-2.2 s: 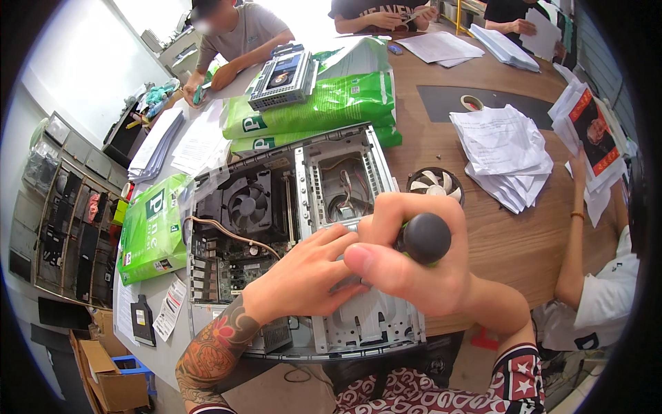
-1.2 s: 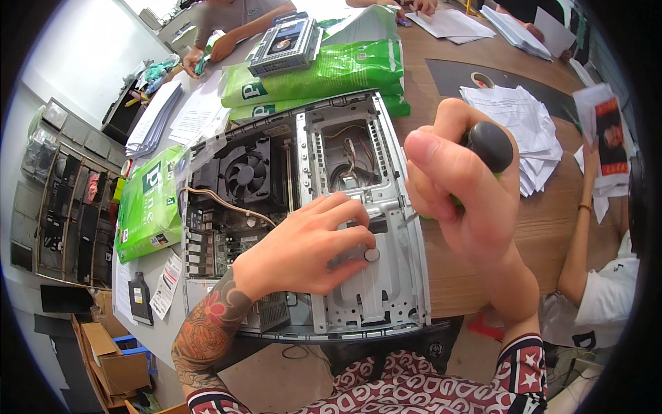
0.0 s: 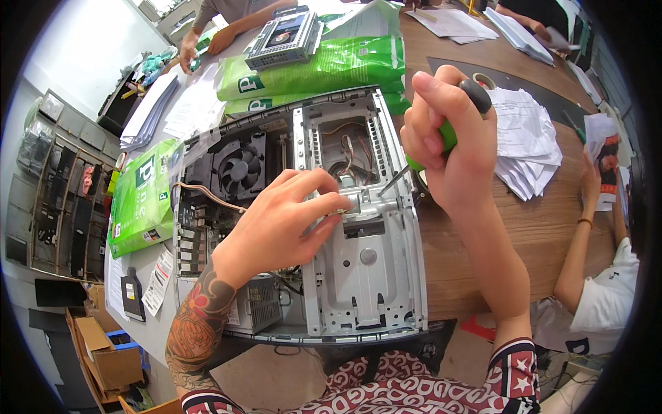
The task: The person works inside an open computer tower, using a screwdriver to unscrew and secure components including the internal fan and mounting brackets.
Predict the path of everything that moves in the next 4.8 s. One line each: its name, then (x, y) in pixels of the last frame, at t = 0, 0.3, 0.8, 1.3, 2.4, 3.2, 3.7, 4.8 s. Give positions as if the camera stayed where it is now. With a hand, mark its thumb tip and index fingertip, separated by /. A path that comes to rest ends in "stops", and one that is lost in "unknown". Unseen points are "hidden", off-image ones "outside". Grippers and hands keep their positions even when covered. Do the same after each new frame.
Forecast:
green and black screwdriver: (445, 135) (452, 126) (436, 131) (402, 131) (471, 125) (472, 129) (463, 133) (475, 130)
small round silver magnet: (367, 256) (367, 256) (367, 256) (367, 256) (354, 252) (356, 256) (354, 238) (350, 218)
left hand: (327, 223)/(346, 208) (328, 224)/(346, 212) (336, 223)/(337, 215) (353, 260)/(361, 243) (345, 261)/(348, 248) (348, 265)/(360, 248) (346, 249)/(357, 232) (341, 227)/(348, 212)
right hand: (420, 76)/(445, 118) (435, 69)/(453, 113) (412, 81)/(434, 121) (355, 126)/(372, 154) (414, 99)/(427, 141) (414, 102)/(432, 147) (404, 106)/(422, 150) (417, 101)/(436, 147)

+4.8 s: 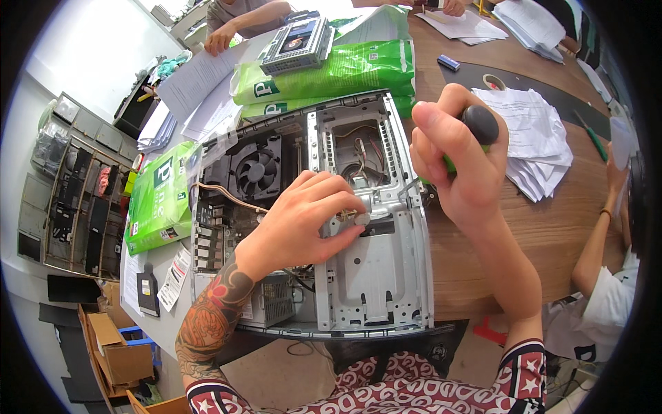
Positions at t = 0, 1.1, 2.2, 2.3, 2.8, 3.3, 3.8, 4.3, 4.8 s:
green and black screwdriver: (474, 131) (489, 160) (498, 153) (506, 161) (523, 152) (461, 177) (448, 193) (416, 186) (441, 150)
small round silver magnet: (362, 218) (366, 220) (365, 222) (364, 226) (364, 255) stops
left hand: (353, 227)/(359, 212) (360, 231)/(365, 213) (360, 232)/(365, 215) (359, 237)/(364, 219) (351, 269)/(364, 250) (347, 274)/(358, 254) (347, 268)/(354, 251) (349, 264)/(354, 250) (351, 263)/(358, 248)
right hand: (419, 106)/(438, 149) (435, 134)/(457, 172) (446, 121)/(466, 164) (470, 111)/(485, 158) (476, 126)/(491, 168) (391, 186)/(430, 206) (395, 229)/(432, 226) (396, 185)/(416, 211) (416, 149)/(443, 195)

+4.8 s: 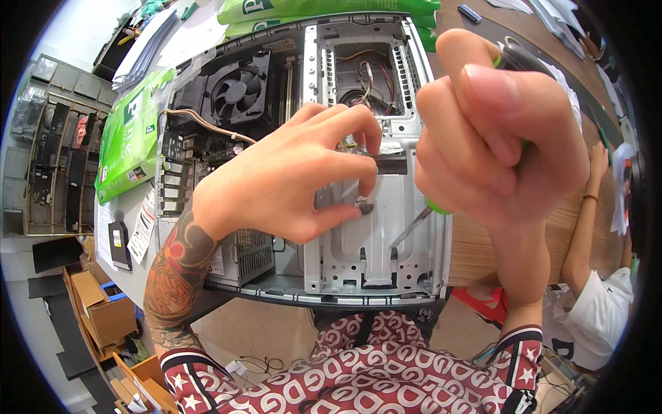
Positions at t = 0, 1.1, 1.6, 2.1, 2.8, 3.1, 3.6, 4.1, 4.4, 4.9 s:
green and black screwdriver: (517, 70) (489, 181) (483, 173) (506, 198) (527, 263) (522, 267) (550, 247) (590, 148) (542, 51) (472, 21)
small round silver magnet: (364, 206) hidden hidden hidden hidden hidden (364, 192) (360, 178) (361, 182) (365, 189)
small silver screw: hidden hidden hidden (396, 255) (417, 273) (415, 275) (442, 254) (485, 139) (428, 99) (405, 95)
left hand: (347, 209)/(357, 190) (352, 291)/(376, 277) (353, 286)/(374, 276) (348, 283)/(372, 269) (349, 214)/(373, 202) (351, 210)/(367, 201) (354, 200)/(376, 187) (354, 183)/(366, 174) (349, 193)/(371, 190) (353, 197)/(373, 189)
right hand: (481, 59)/(507, 134) (525, 96)/(521, 144) (492, 111)/(486, 136) (527, 148)/(515, 160) (582, 263)/(541, 244) (579, 269)/(539, 246) (600, 245)/(566, 231) unknown

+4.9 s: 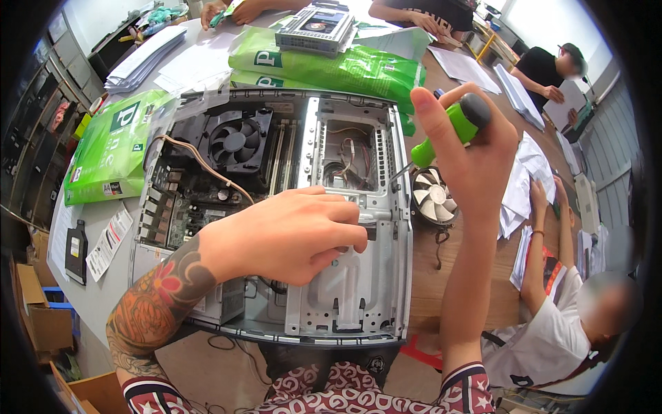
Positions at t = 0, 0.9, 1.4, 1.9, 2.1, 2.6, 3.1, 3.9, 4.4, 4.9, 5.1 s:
green and black screwdriver: (453, 128) (409, 174) (456, 163) (463, 166) (455, 165) (437, 157) (422, 159) (415, 171) (400, 205) (427, 174) (441, 173)
small silver screw: (392, 179) (381, 193) (373, 202) (374, 191) (369, 189) (367, 191) (367, 197) hidden hidden hidden (373, 193)
left hand: (332, 254)/(350, 249) (325, 252)/(348, 251) (320, 250)/(342, 249) (329, 259)/(335, 255) (329, 260)/(338, 256) (319, 256)/(342, 255) (321, 252)/(344, 242) (320, 255)/(332, 251) stops
right hand: (416, 98)/(437, 120) (369, 175)/(397, 171) (423, 153)/(438, 152) (427, 166)/(443, 161) (423, 161)/(440, 155) (405, 157)/(424, 154) (393, 152)/(418, 154) (384, 180)/(415, 164) (376, 219)/(402, 188) (398, 171)/(423, 164) (409, 168)/(437, 165)

